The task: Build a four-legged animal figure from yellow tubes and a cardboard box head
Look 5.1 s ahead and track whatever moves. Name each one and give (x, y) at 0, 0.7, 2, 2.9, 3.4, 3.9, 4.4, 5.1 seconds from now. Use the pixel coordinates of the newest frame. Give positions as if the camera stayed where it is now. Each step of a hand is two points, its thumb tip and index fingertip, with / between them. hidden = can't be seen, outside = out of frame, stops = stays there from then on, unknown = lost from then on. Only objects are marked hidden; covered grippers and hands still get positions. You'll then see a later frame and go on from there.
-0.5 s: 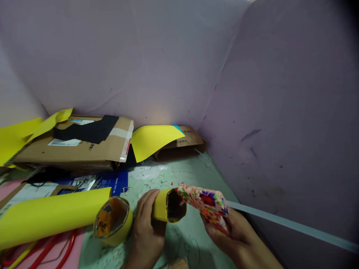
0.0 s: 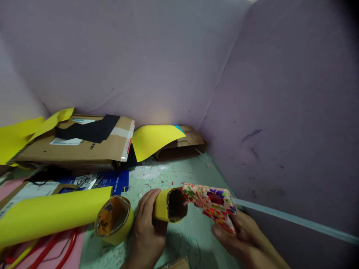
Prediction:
floral hot glue gun: (211, 202) (207, 201) (209, 202) (215, 205) (219, 205) (224, 204) (188, 173) (191, 179)
yellow paper-covered cardboard tube: (170, 205) (170, 205) (170, 205) (168, 204) (168, 204) (164, 200) (167, 201) (171, 200)
left hand: (161, 209)/(159, 192) (161, 209)/(159, 191) (161, 208)/(159, 192) (159, 207)/(157, 192) (161, 207)/(157, 191) (161, 206)/(154, 190) (168, 212)/(156, 191) (170, 219)/(161, 192)
right hand: (213, 219)/(203, 199) (206, 220)/(196, 209) (209, 221)/(201, 214) (215, 225)/(206, 214) unknown

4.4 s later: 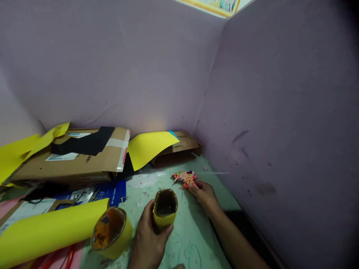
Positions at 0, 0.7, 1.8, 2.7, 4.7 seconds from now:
yellow paper-covered cardboard tube: (165, 209) (169, 208) (191, 227) (184, 219) (177, 223)
cardboard box head with pointed ears: outside outside (240, 220) hidden hidden
left hand: (166, 220)/(154, 200) (168, 228)/(159, 200) (166, 243)/(182, 215) (177, 238)/(183, 204) unknown
right hand: (187, 183)/(186, 186) outside/(199, 244) (271, 228)/(233, 196) unknown

